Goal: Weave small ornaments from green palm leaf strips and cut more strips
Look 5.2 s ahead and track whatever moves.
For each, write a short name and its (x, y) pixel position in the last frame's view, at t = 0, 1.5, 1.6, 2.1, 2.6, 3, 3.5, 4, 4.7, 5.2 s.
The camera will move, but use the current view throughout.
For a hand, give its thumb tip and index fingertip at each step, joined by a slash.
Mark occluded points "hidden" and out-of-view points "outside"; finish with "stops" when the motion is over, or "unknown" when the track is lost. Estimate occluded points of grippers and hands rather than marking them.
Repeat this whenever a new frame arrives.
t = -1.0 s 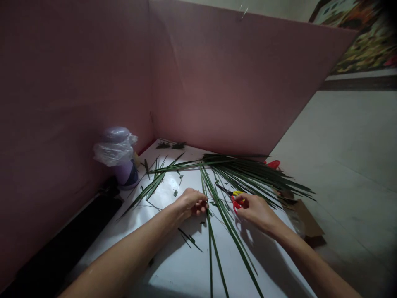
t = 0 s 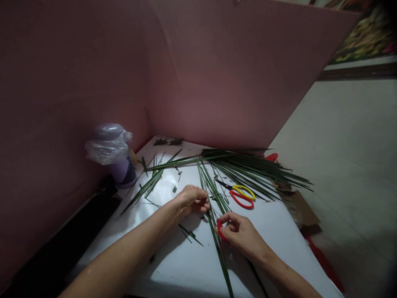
small red-handled scissors: (220, 227) (218, 224) (218, 224) (218, 223) (217, 222) (216, 221) (215, 220) (215, 218) stops
partly woven palm leaf strip: (209, 209) (210, 208) (210, 208) (210, 208) (210, 207) (210, 207) (210, 207) (210, 207) (209, 204) (206, 200)
right hand: (219, 228)/(219, 226) (216, 224)/(215, 224) (216, 224)/(215, 223) (214, 222)/(216, 222) (215, 221)/(215, 221) (214, 220)/(215, 221) (216, 220)/(215, 220) (217, 218)/(214, 216) (210, 211)/(212, 213) (210, 213)/(211, 215)

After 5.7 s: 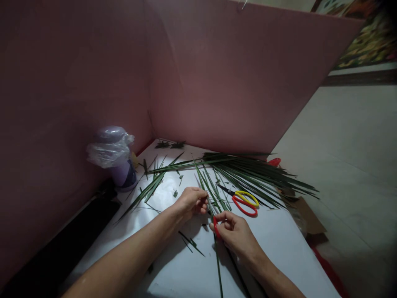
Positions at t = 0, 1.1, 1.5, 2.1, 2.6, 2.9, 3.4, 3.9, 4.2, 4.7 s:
right hand: (213, 223)/(213, 224) (215, 224)/(213, 225) (212, 225)/(215, 226) (211, 221)/(214, 224) (212, 221)/(214, 224) (213, 220)/(214, 223) (212, 221)/(216, 223) (215, 221)/(215, 223) (217, 217)/(218, 217) (215, 221)/(220, 217)

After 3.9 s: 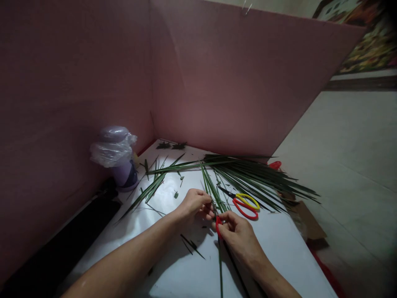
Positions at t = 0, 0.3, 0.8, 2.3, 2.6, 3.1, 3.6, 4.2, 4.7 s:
small red-handled scissors: (218, 224) (221, 222) (223, 226) (231, 194) (221, 216) (224, 220) (229, 227) (226, 214) (224, 213)
left hand: (213, 200)/(212, 203) (212, 198)/(210, 201) (208, 196)/(209, 197) (208, 197)/(209, 197) (208, 196)/(209, 196) (218, 200)/(215, 203) (215, 201)/(213, 202) (218, 208)/(215, 205) (217, 208)/(215, 206)
right hand: (216, 224)/(216, 225) (218, 219)/(219, 219) (216, 224)/(221, 219) (229, 194)/(229, 190) (215, 215)/(222, 209) (216, 220)/(224, 212) (222, 223)/(228, 218) (220, 211)/(226, 207) (220, 209)/(225, 205)

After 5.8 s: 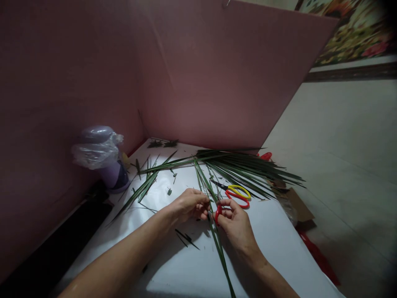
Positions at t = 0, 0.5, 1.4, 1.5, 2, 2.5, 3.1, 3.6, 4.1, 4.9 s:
left hand: (210, 201)/(209, 203) (214, 200)/(208, 204) (217, 205)/(210, 209) (218, 205)/(210, 209) (215, 206)/(210, 207) (215, 206)/(211, 207) (217, 206)/(211, 208) (217, 204)/(211, 207) (216, 204)/(210, 206) (215, 209)/(212, 209)
right hand: (215, 213)/(218, 204) (216, 213)/(219, 203) (214, 211)/(220, 207) (213, 209)/(220, 205) (214, 205)/(221, 201) (214, 210)/(219, 202) (216, 206)/(222, 202) (215, 208)/(222, 202) stops

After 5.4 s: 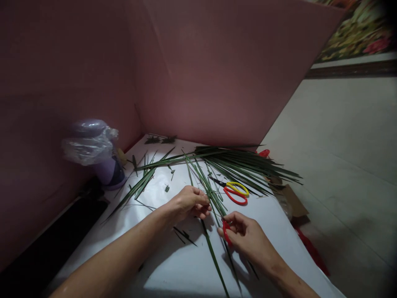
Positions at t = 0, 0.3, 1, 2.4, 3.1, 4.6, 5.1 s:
small red-handled scissors: (226, 228) (225, 231) hidden (220, 228) (219, 227) stops
left hand: (212, 203)/(208, 204) (213, 203)/(208, 203) (213, 201)/(209, 202) (212, 202)/(208, 202) (213, 203)/(208, 202) (210, 198)/(207, 197) (210, 195)/(207, 197)

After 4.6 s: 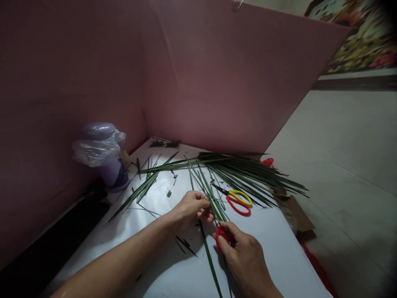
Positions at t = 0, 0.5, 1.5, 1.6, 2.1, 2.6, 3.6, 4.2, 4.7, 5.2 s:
small red-handled scissors: (220, 234) (220, 235) (221, 236) (221, 236) (219, 233) (221, 226) (219, 231) (232, 221) hidden hidden
left hand: (213, 206)/(210, 205) (213, 203)/(210, 205) (213, 205)/(211, 207) (213, 205)/(211, 207) (213, 206)/(211, 207) (214, 206)/(211, 209) (215, 205)/(211, 207) (213, 205)/(210, 207) (212, 208)/(210, 210) (205, 201)/(205, 204)
right hand: (222, 234)/(218, 229) (223, 235)/(219, 231) (223, 235)/(219, 232) (222, 234)/(219, 232) (222, 232)/(218, 228) (222, 226)/(219, 220) (219, 228)/(217, 227) (232, 220)/(228, 215) (230, 206)/(225, 207) (204, 200)/(208, 205)

